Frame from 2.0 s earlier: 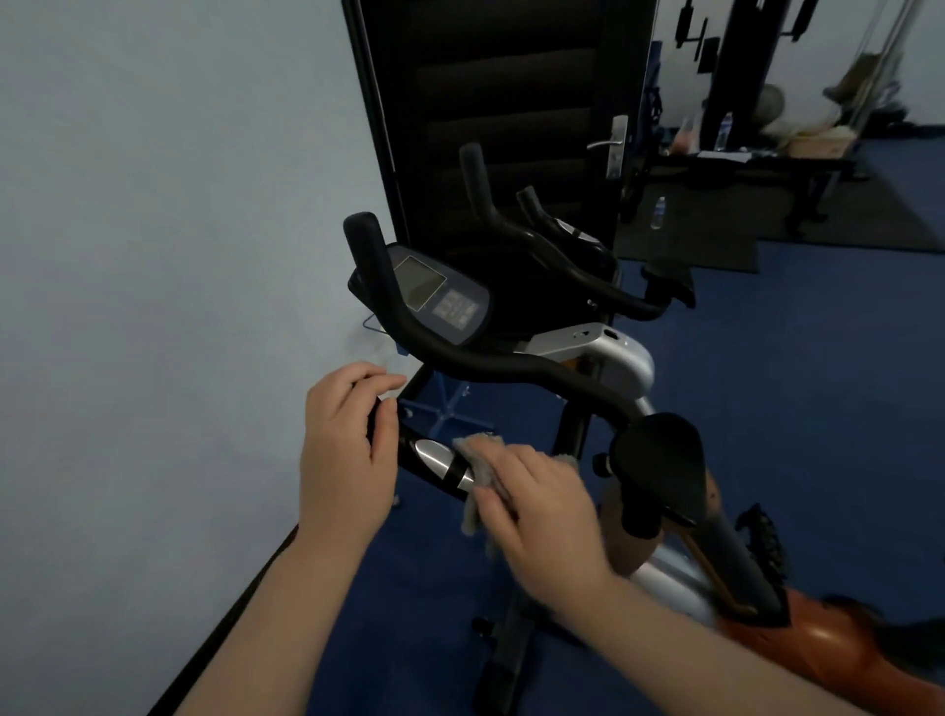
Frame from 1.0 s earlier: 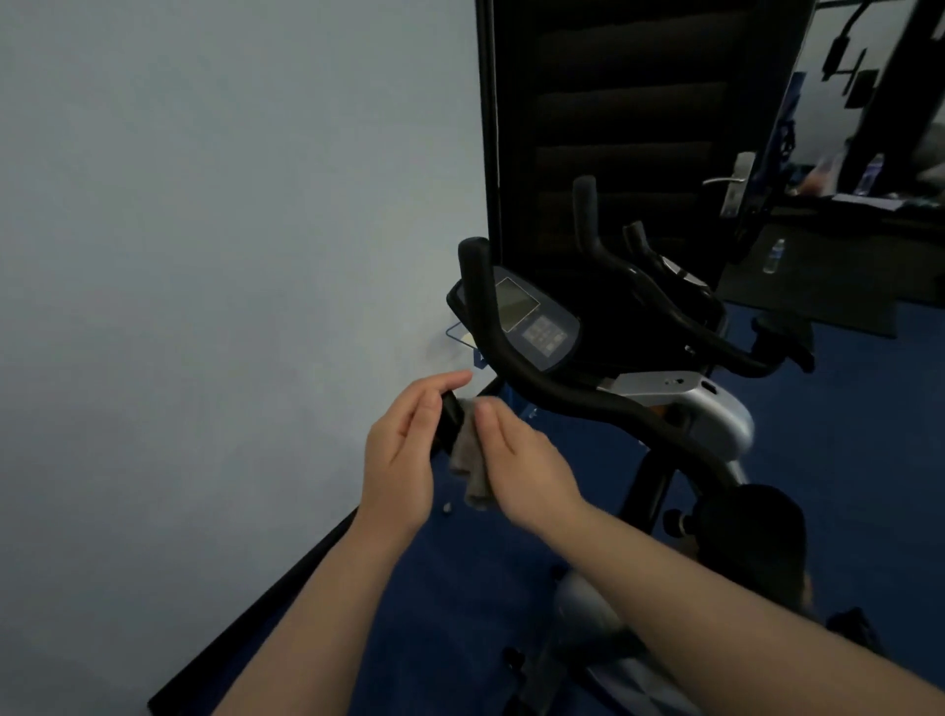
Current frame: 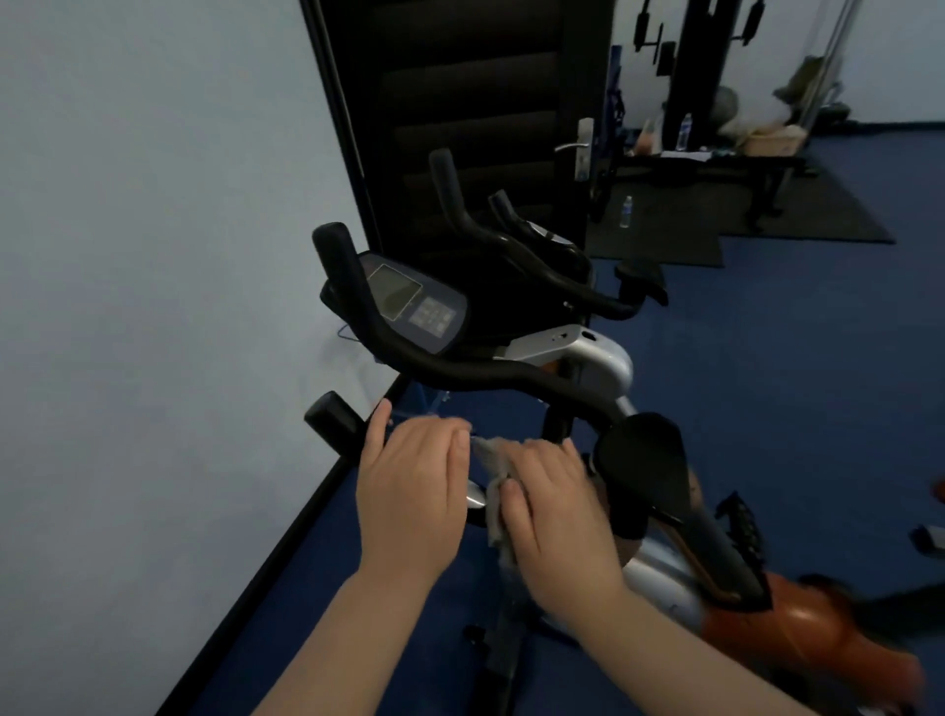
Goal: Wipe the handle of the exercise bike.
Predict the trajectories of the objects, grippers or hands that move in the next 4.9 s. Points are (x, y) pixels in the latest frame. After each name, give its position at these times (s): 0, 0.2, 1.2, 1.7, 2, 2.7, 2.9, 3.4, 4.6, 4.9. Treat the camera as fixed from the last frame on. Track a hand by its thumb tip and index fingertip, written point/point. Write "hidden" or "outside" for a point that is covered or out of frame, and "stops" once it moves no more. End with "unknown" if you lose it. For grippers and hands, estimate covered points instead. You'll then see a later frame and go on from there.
small gray cleaning cloth: (498, 483) (506, 490) (616, 419) (641, 417) (629, 417) (645, 422) (688, 463) (664, 435) (633, 453) (651, 459)
left hand: (454, 431)/(468, 436) (455, 435)/(452, 477) (591, 433)/(599, 450) (625, 449)/(617, 423) (602, 454)/(615, 431) (601, 456)/(625, 431) (601, 457)/(617, 432) (597, 456)/(613, 434) (601, 479)/(599, 441) (601, 484)/(597, 442)
right hand: (509, 481)/(486, 456) (517, 475)/(495, 455) (605, 444)/(587, 402) (628, 420)/(617, 406) (619, 399)/(608, 408) (643, 399)/(626, 414) (685, 443)/(658, 452) (658, 425)/(642, 411) (639, 467)/(616, 432) (646, 458)/(625, 444)

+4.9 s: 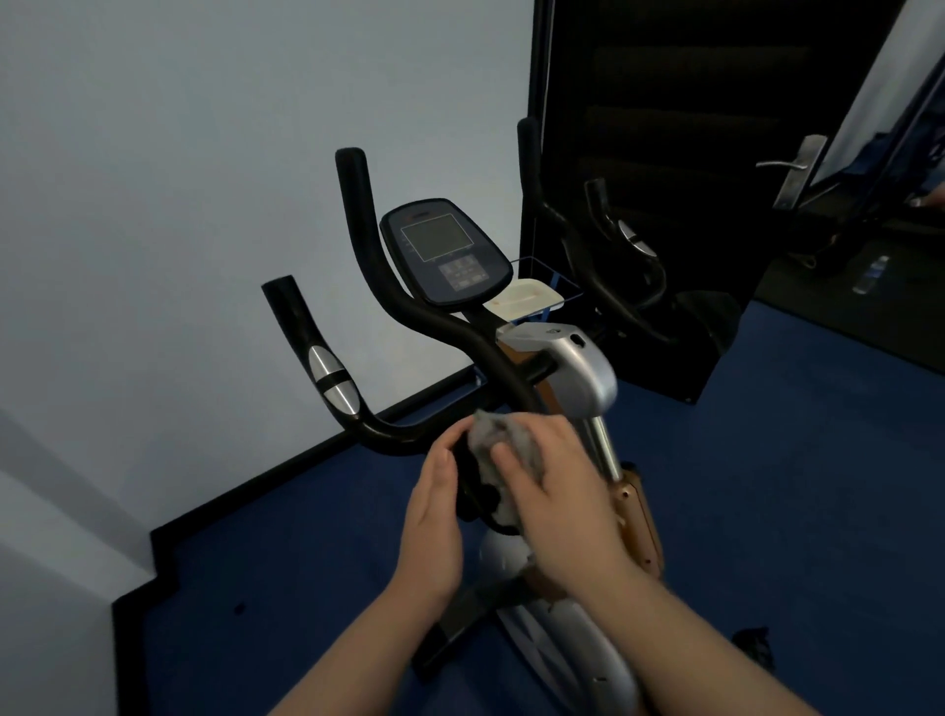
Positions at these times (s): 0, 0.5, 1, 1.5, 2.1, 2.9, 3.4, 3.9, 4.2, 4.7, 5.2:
small gray cleaning cloth: (501, 453) (498, 472) (489, 490) (519, 483) (534, 429) (467, 328) (461, 325) (426, 351) (291, 345) (292, 352) (293, 335)
left hand: (444, 449)/(479, 420) (443, 406)/(488, 417) (441, 397)/(490, 418) (479, 402)/(520, 401) (487, 439)/(516, 407) (397, 364)/(410, 388) (371, 342)/(394, 343) (293, 290)/(320, 272) (264, 283)/(302, 268) (267, 297)/(299, 270) (250, 279)/(298, 266)
right hand: (492, 448)/(486, 427) (490, 493)/(477, 453) (464, 483)/(473, 453) (520, 463)/(521, 458) (546, 405)/(530, 410) (455, 325)/(455, 312) (445, 316)/(449, 311) (404, 328)/(417, 327) (287, 348)/(306, 311) (280, 352)/(321, 308) (282, 321)/(319, 283)

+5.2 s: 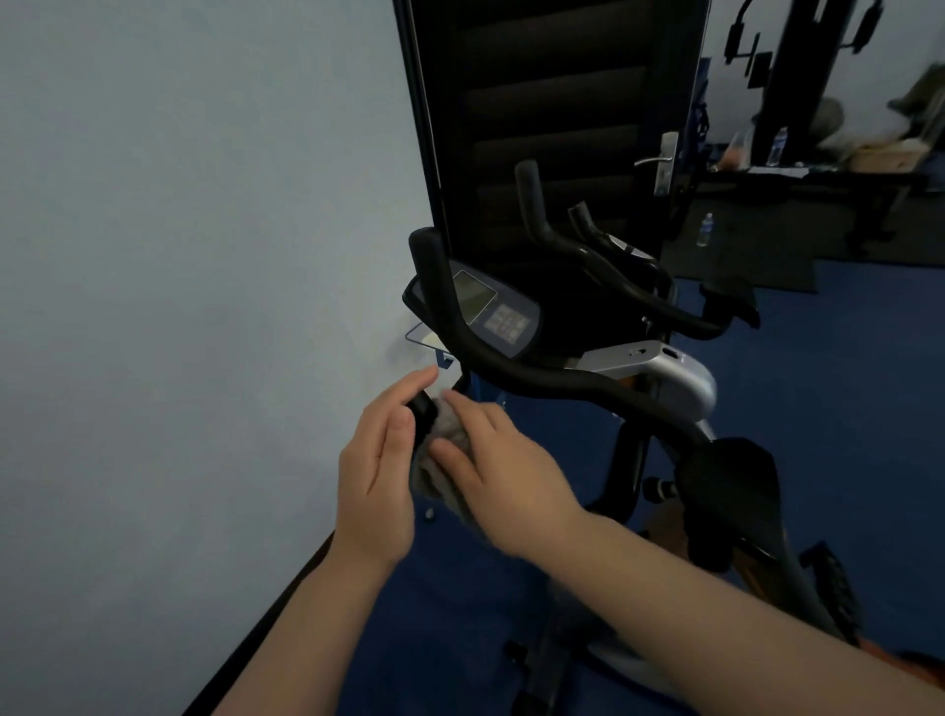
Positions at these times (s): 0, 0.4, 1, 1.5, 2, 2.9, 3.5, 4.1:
small gray cleaning cloth: (442, 450) (547, 514) (548, 508) (552, 514) (621, 483) (607, 495) (566, 523) (540, 490)
left hand: (403, 404)/(433, 371) (462, 432)/(458, 388) (447, 420)/(459, 397) (448, 430)/(460, 404) (530, 456)/(538, 457) (543, 467)/(539, 466) (519, 460)/(516, 428) (447, 420)/(447, 382)
right hand: (432, 439)/(440, 382) (563, 506)/(548, 468) (553, 506)/(548, 456) (545, 522)/(537, 454) (632, 504)/(566, 469) (617, 517)/(545, 492) (564, 533)/(526, 497) (543, 483)/(521, 431)

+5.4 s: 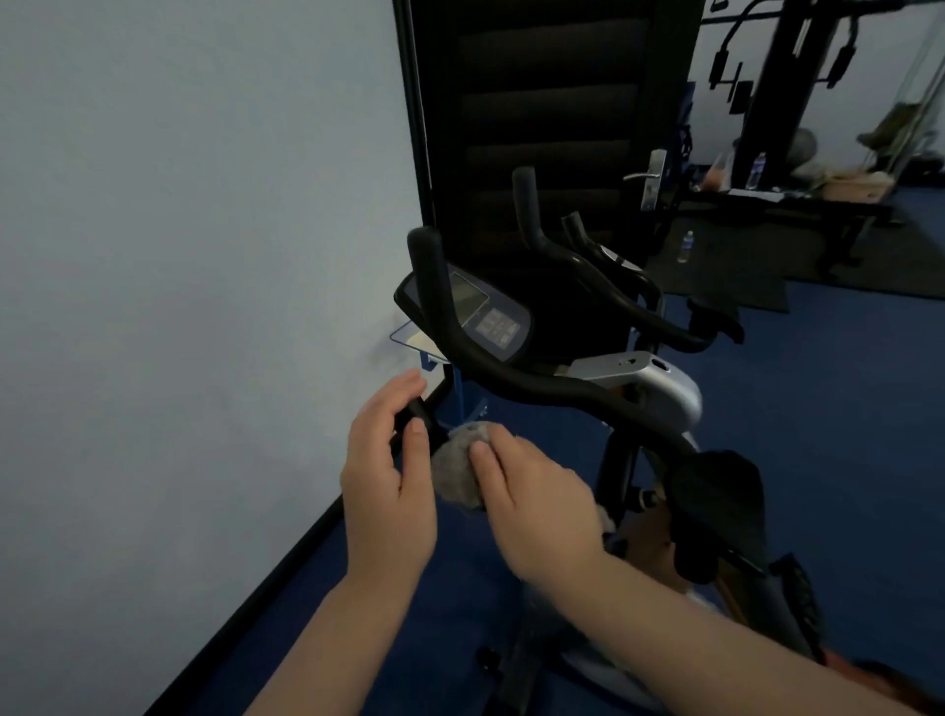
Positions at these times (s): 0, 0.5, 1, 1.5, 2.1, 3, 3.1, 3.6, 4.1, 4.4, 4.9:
small gray cleaning cloth: (462, 465) (497, 492) (494, 481) (438, 465) (452, 465) (615, 417) (629, 388) (558, 378) (481, 344) (489, 356) (455, 281)
left hand: (415, 419)/(425, 375) (436, 419)/(430, 377) (421, 422)/(420, 373) (409, 419)/(414, 376) (409, 422)/(415, 378) (564, 467)/(543, 431) (553, 461)/(536, 428) (433, 333)/(450, 296) (414, 276)/(424, 218) (419, 274)/(427, 212) (418, 269)/(410, 219)
right hand: (475, 447)/(467, 436) (505, 493)/(486, 430) (486, 510)/(476, 429) (439, 438)/(434, 386) (448, 475)/(443, 401) (611, 417)/(573, 373) (624, 374)/(598, 326) (555, 374)/(530, 353) (470, 323)/(474, 356) (471, 334)/(464, 367) (451, 277)/(432, 240)

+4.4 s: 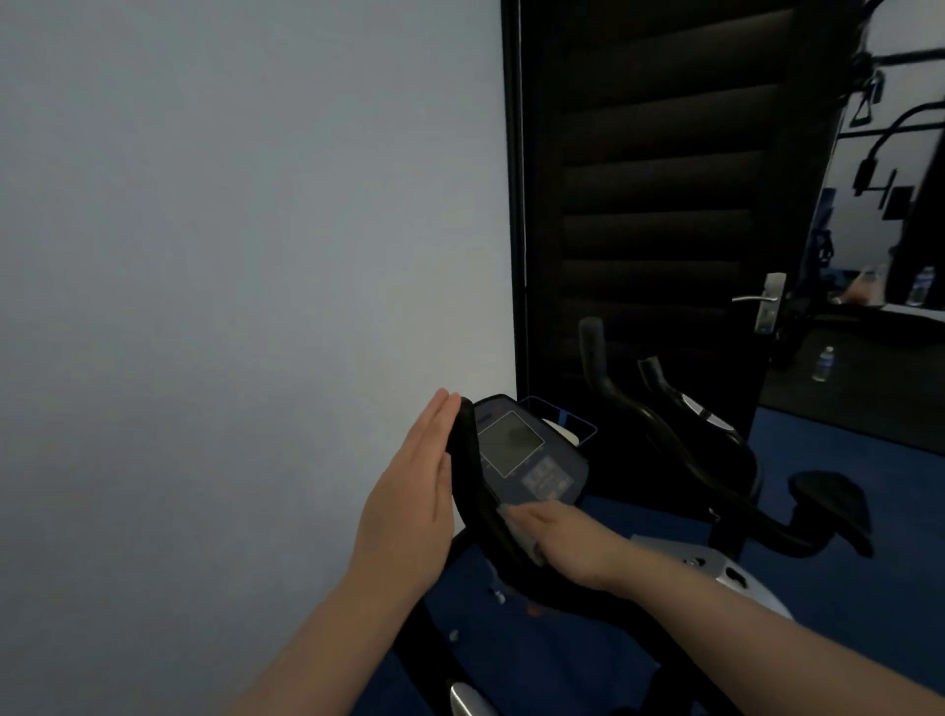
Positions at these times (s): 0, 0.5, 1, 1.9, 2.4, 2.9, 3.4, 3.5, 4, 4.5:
small gray cleaning cloth: (521, 531) (485, 455) (481, 457) (585, 566) (624, 575) (607, 579) (612, 584) (591, 574) (558, 556) (529, 564)
left hand: (444, 452)/(458, 393) (442, 450)/(443, 397) (393, 461)/(407, 421) (545, 605)/(548, 557) (546, 611)/(549, 563) (557, 623)/(554, 577) (547, 621)/(545, 568) (542, 616)/(542, 564) (511, 627)/(516, 568) (454, 572)/(474, 521)
right hand: (503, 504)/(493, 537) (482, 450)/(467, 412) (484, 445)/(474, 399) (581, 581)/(553, 551) (619, 586)/(590, 538) (609, 609)/(578, 559) (617, 613)/(599, 585) (587, 592)/(564, 563) (560, 582)/(533, 519) (547, 590)/(510, 552)

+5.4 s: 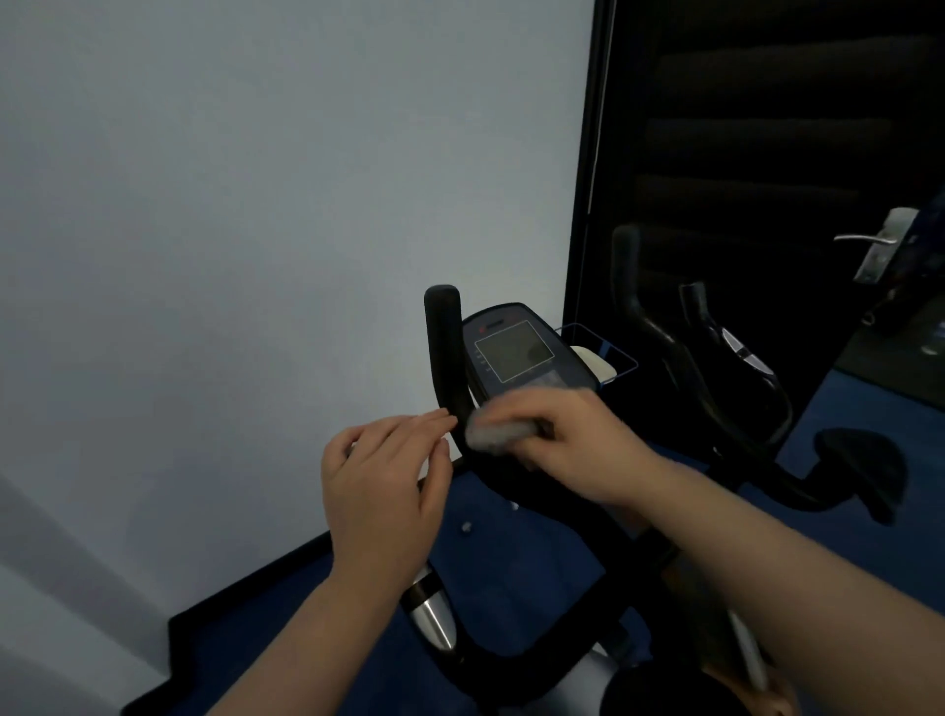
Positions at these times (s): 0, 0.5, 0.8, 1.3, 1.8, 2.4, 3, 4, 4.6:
small gray cleaning cloth: (501, 433) (462, 401) (510, 455) (527, 454) (542, 501) (663, 573) (660, 562) (685, 564) (688, 598)
left hand: (436, 435)/(452, 415) (439, 435)/(447, 430) (436, 434)/(447, 443) (466, 521)/(486, 489) (508, 518)/(509, 451) (541, 531)/(541, 486) (604, 552)/(603, 503) (605, 551)/(604, 503) (556, 553)/(566, 505)
right hand: (508, 434)/(471, 408) (482, 422)/(450, 387) (532, 467)/(485, 441) (514, 472)/(503, 439) (542, 521)/(517, 470) (648, 576)/(631, 532) (652, 575)/(633, 530) (669, 566)/(658, 538) (671, 612)/(646, 579)

